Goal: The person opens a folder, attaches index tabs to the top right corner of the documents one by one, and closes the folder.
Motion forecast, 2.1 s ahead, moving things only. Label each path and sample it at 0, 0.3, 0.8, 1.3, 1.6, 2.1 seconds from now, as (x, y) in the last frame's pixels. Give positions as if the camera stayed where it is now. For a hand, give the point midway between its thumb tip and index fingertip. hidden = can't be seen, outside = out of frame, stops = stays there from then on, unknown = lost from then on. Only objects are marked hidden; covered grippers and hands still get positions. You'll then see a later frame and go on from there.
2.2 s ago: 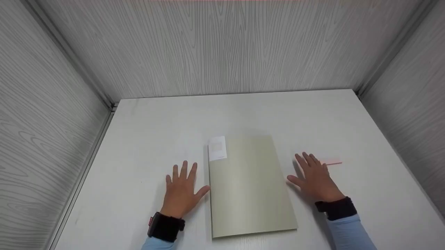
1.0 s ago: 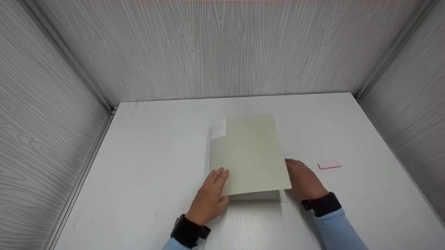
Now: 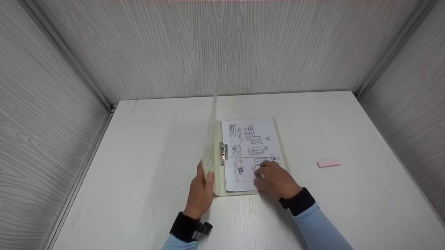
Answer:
pale green folder: (222, 154) (221, 158) (220, 159) (219, 160) (218, 163) (217, 164)
left hand: (208, 161) (192, 168) (157, 164) (210, 174) (212, 178) (209, 178)

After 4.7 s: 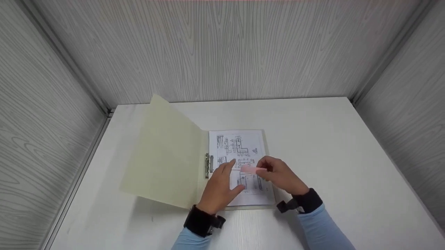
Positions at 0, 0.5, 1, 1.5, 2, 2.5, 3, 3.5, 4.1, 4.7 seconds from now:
pad of pink index tabs: (253, 170) (246, 170) (246, 172) (247, 171) (252, 175) (251, 173) (251, 170) (260, 165) (277, 169) (275, 170)
left hand: (237, 171) (241, 169) (244, 170) (243, 166) (247, 173) (247, 173) (246, 170) (244, 166) stops
right hand: (253, 167) (249, 165) (249, 164) (249, 162) (245, 171) (245, 171) (245, 171) (259, 160) (275, 159) (269, 158)

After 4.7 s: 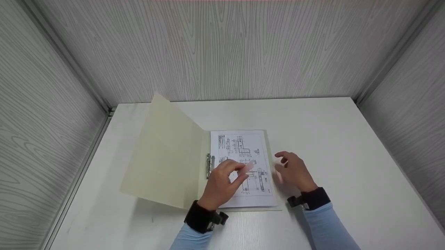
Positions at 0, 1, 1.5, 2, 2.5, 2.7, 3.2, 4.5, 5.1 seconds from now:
pale green folder: (204, 167) (202, 175) stops
single pink index tab: (248, 167) (247, 172) (247, 172) (250, 173) (249, 173) (258, 154) (259, 147) (255, 146) (254, 145)
left hand: (244, 167) (242, 169) (241, 170) (243, 171) (244, 171) (248, 180) (248, 192) stops
right hand: (271, 159) (241, 196) (249, 180) (246, 169) (247, 166) (253, 149) (255, 140) stops

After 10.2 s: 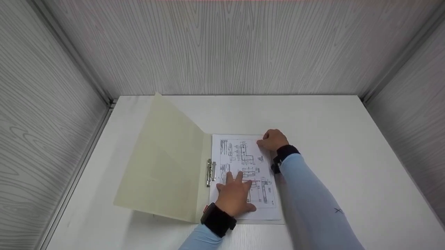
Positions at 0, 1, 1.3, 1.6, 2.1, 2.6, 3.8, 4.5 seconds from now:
left hand: (252, 191) (251, 191) (250, 190) (244, 183) (242, 183) (243, 185) (243, 177) (240, 169)
right hand: (258, 138) (261, 138) (264, 140) (254, 164) (249, 165) (247, 165) (261, 160) (249, 162)

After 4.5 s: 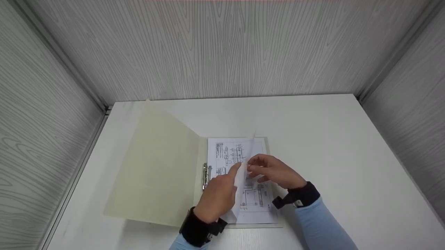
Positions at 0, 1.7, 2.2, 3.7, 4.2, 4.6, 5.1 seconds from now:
pad of pink index tabs: (279, 172) (279, 172) (279, 172) (279, 173) (279, 170) (259, 182) (247, 178)
technical drawing sheet with red line: (241, 174) (190, 172) (190, 174) (187, 172) stops
left hand: (236, 172) (252, 182) (236, 175) (257, 183) (254, 179) (254, 175) (245, 175)
right hand: (245, 164) (216, 196) (214, 205) (277, 165) (276, 161) (250, 168) (252, 168)

